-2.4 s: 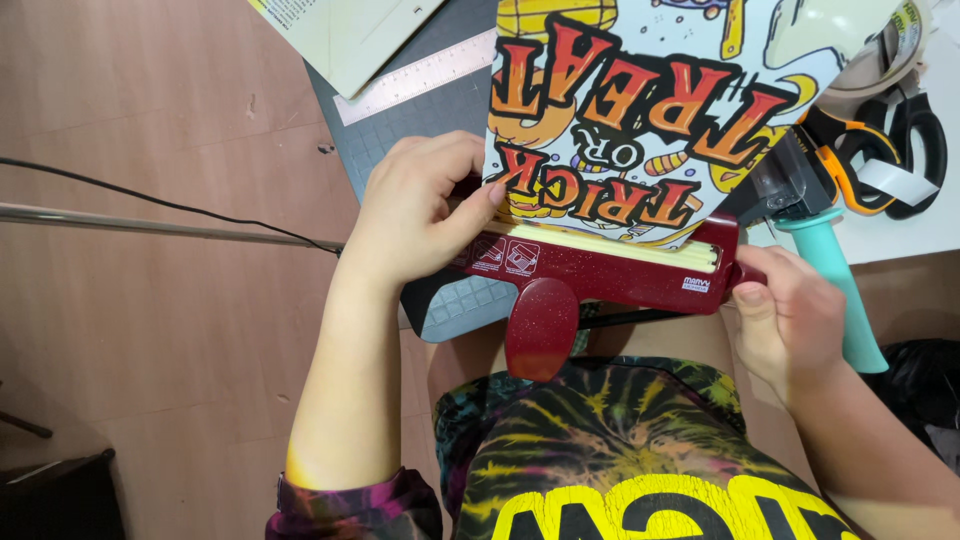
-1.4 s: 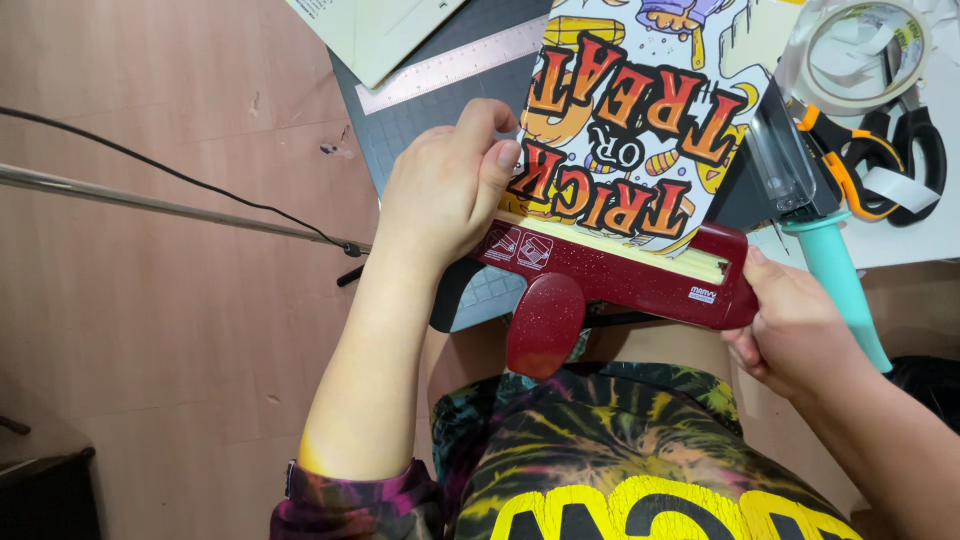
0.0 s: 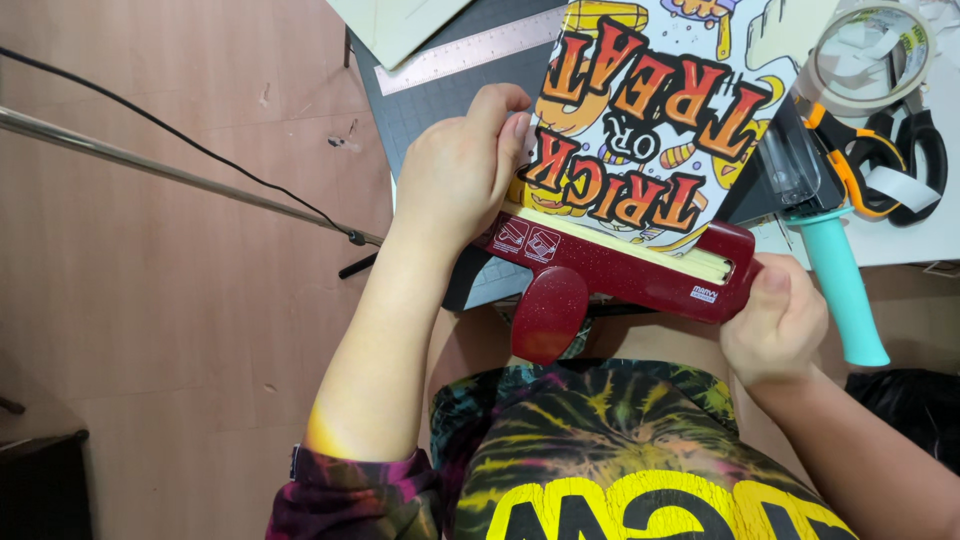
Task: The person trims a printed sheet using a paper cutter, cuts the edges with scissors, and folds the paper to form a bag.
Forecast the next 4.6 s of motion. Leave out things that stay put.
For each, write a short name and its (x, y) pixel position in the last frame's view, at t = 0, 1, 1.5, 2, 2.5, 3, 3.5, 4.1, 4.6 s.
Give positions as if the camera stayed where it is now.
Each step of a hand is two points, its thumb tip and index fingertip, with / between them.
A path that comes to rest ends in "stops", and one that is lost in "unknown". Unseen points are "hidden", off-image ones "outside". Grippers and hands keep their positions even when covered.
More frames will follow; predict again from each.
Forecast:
Trick or Treat printed paper bag: (648, 112) (626, 129) (648, 113) (641, 128) (633, 111) (575, 56) (657, 173) (641, 225) (643, 215)
dark red paper crimper: (593, 262) (598, 263) (615, 254) (604, 269) (663, 315) (735, 271) (933, 344) stops
black-handled pinking shears: (912, 145) (912, 145) (912, 145) (912, 145) (912, 145) (912, 145) (912, 145) (891, 145) (935, 121)
cream printed booklet: (393, 21) (393, 21) (393, 21) (393, 21) (393, 21) outside (249, 173) (210, 235) (210, 235)
left hand: (520, 122)/(517, 108) (513, 118)/(513, 106) (514, 107)/(519, 98) (514, 103)/(521, 95) (543, 126)/(514, 87) (492, 79)/(427, 5) (630, 304)/(567, 198) (609, 346)/(592, 255) (634, 332)/(637, 243)
right hand: (773, 273)/(742, 271) (767, 281)/(738, 270) (752, 258)/(708, 265) (726, 323)/(720, 283) (752, 277)/(758, 248) (774, 178)/(775, 172) (922, 180)/(939, 143) (916, 165)/(899, 152) (931, 153)/outside

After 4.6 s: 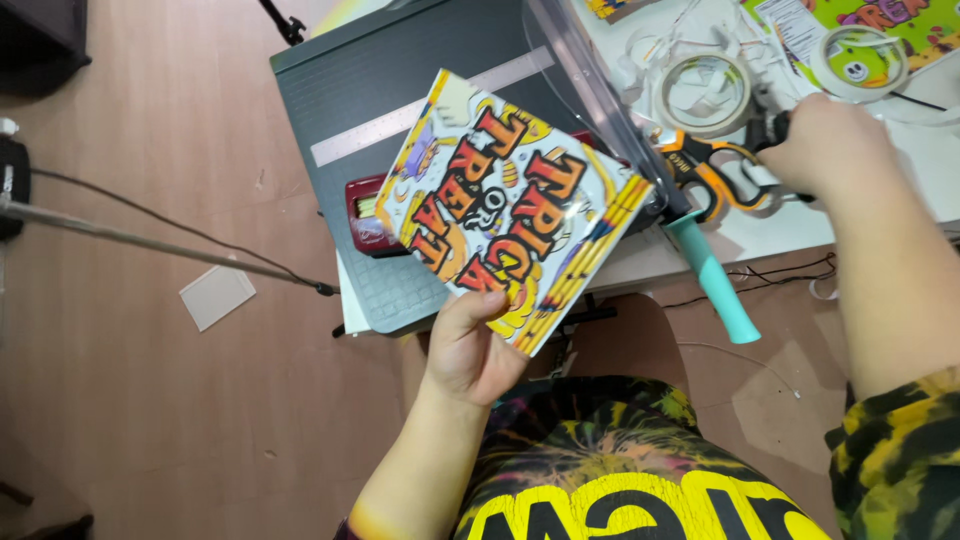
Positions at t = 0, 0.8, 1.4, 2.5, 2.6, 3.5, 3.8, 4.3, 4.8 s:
Trick or Treat printed paper bag: (502, 207) (466, 189) (433, 148) outside outside (448, 144) (404, 182) (422, 215) (431, 221)
black-handled pinking shears: (773, 132) (808, 74) (773, 46) outside outside (627, 296) (609, 312) (601, 324) (621, 331)
left hand: (504, 295)/(512, 233) (520, 248)/(522, 210) (463, 179)/(527, 132) outside/(703, 39) outside/(727, 25) (529, 176)/(547, 155) (522, 226)/(504, 191) (546, 260)/(523, 226) (561, 272)/(533, 231)
right hand: (770, 155)/(806, 131) (813, 46)/(803, 46) outside outside (929, 217)/(925, 172) (605, 311)/(575, 328) (592, 324)/(571, 332) (615, 432)/(582, 330) (656, 467)/(622, 392)

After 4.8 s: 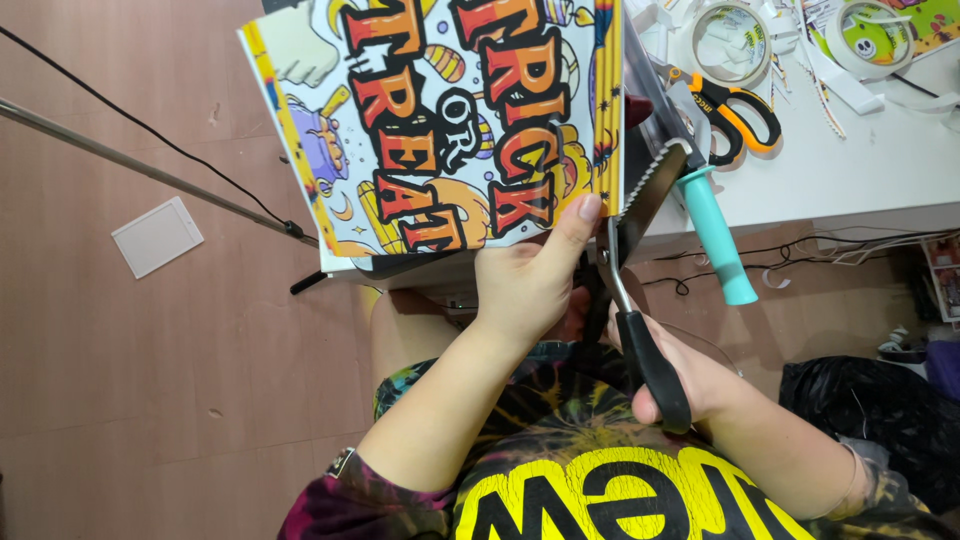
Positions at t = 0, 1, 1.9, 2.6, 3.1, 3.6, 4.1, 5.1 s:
Trick or Treat printed paper bag: (447, 127) (458, 129) (476, 129) (486, 137) (493, 142) (501, 143) (499, 146) (606, 250)
black-handled pinking shears: (618, 285) (616, 280) (617, 280) (638, 287) (641, 296) (639, 291) (640, 291) (673, 371)
left hand: (588, 199)/(562, 150) (600, 202)/(586, 173) (602, 203)/(587, 169) (627, 213)/(612, 178) (630, 224)/(613, 180) (633, 216)/(617, 182) (634, 219)/(619, 187) (571, 156)/(558, 161)
right hand: (648, 419)/(613, 348) (593, 375)/(588, 326) (591, 363)/(588, 318) (627, 366)/(620, 326) (624, 389)/(596, 306) (607, 367)/(604, 327) (600, 351)/(611, 323) (646, 388)/(626, 371)

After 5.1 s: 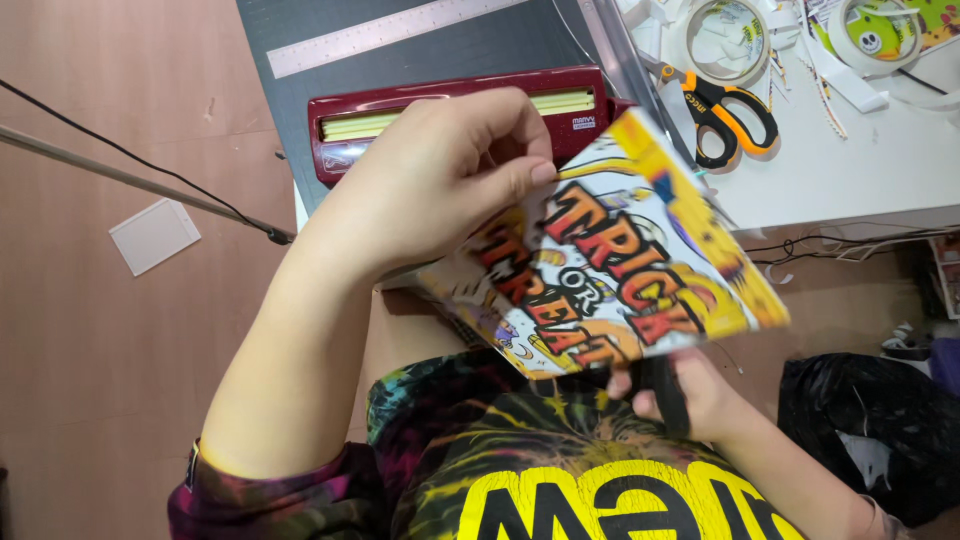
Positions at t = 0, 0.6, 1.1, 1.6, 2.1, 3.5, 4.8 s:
Trick or Treat printed paper bag: (585, 270) (524, 292) (528, 321) (516, 313) (509, 315) (513, 315) (544, 317)
black-handled pinking shears: (663, 382) (659, 363) (666, 370) (658, 373) (651, 371) (663, 386) (672, 395)
left hand: (548, 171)/(534, 176) (592, 191)/(630, 163) (568, 222)/(649, 71) (571, 222)/(621, 49) (561, 227)/(599, 68) (572, 229)/(609, 77) (589, 218)/(642, 64)
right hand: (635, 401)/(616, 381) (686, 446)/(612, 380) (684, 440)/(639, 338) (673, 445)/(624, 364) (661, 443)/(617, 385) (671, 457)/(641, 374) (639, 439)/(640, 425)

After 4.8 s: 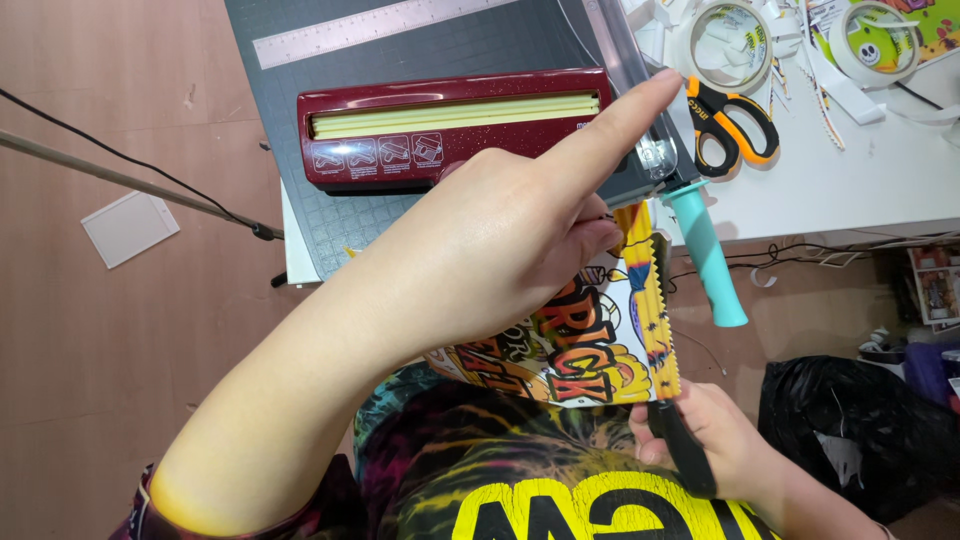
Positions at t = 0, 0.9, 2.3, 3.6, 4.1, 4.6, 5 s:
Trick or Treat printed paper bag: (547, 333) (614, 360) (843, 274) (845, 124) (527, 106) (447, 203) (459, 231)
black-handled pinking shears: (667, 405) (699, 399) (844, 374) (943, 260) (959, 259) (695, 279) (671, 213)
left hand: (597, 230)/(661, 70) (651, 269)/(797, 132) (899, 220)/outside (811, 27)/outside (423, 132)/(404, 104) (341, 277)/(325, 239) (442, 309)/(421, 277)
right hand: (633, 450)/(634, 435) (710, 470)/(651, 380) (871, 421)/(791, 407) (956, 372)/(818, 298) (901, 360)/(817, 301) (689, 394)/(636, 335) (625, 303)/(608, 263)

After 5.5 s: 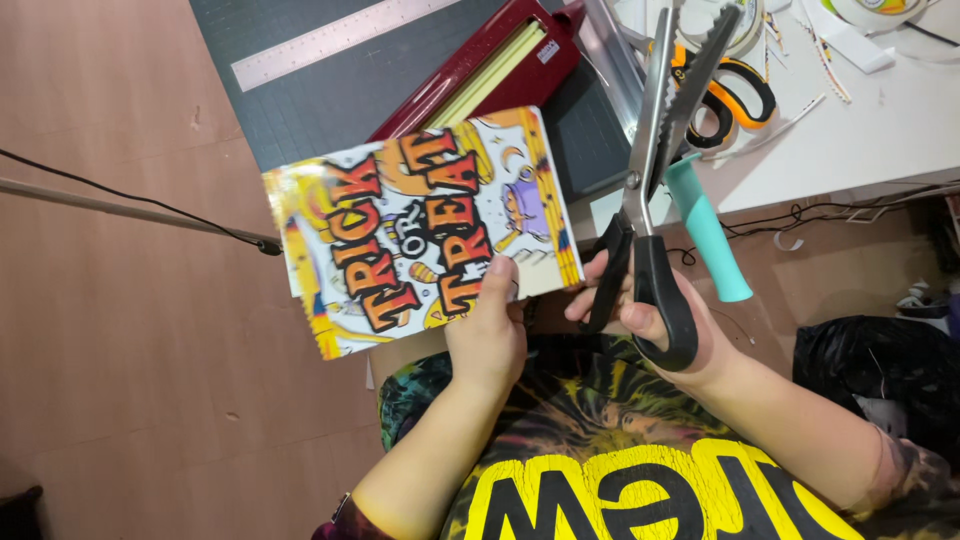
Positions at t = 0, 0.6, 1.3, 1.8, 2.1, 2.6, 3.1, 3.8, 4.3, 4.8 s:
Trick or Treat printed paper bag: (423, 233) (416, 178) (421, 196) (437, 190) (441, 194) (453, 191) (473, 218) (482, 263) (489, 273) (489, 280)
black-handled pinking shears: (641, 202) (646, 314) (657, 326) (656, 322) (656, 316) (658, 311) (676, 319) (689, 326) (696, 335) (701, 347)
left hand: (502, 252)/(491, 242) (558, 248)/(582, 222) (574, 259)/(614, 255) (589, 255)/(631, 248) (591, 254)/(633, 262) (595, 252)/(636, 259) (598, 285)/(627, 324) (604, 309)/(629, 342) (612, 315)/(636, 349) (617, 316)/(645, 345)
right hand: (618, 316)/(592, 272) (704, 434)/(594, 362) (679, 425)/(620, 363) (653, 415)/(635, 369) (633, 402)/(639, 367) (625, 393)/(642, 366) (689, 417)/(614, 336) (700, 440)/(624, 296) (705, 413)/(621, 313) (702, 424)/(626, 338)

